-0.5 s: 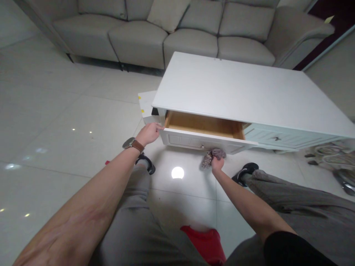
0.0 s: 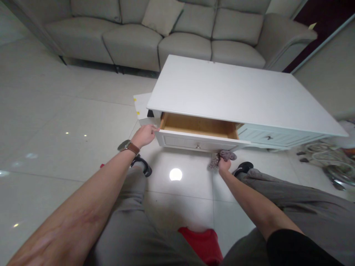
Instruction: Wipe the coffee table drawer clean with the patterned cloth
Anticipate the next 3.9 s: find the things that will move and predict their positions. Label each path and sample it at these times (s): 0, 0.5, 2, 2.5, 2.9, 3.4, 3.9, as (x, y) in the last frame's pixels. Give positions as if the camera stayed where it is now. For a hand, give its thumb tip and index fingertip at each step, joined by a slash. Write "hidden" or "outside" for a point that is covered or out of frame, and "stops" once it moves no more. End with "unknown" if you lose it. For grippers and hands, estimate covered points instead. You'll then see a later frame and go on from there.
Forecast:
patterned grey-brown cloth: (196, 156) (183, 155) (168, 150) (199, 156) (257, 144) (230, 106) (229, 107)
left hand: (153, 133)/(160, 132) (153, 133)/(161, 131) (154, 133)/(160, 131) (154, 133)/(160, 130) (154, 133)/(160, 130) (157, 132)/(159, 130) (159, 128)/(161, 117)

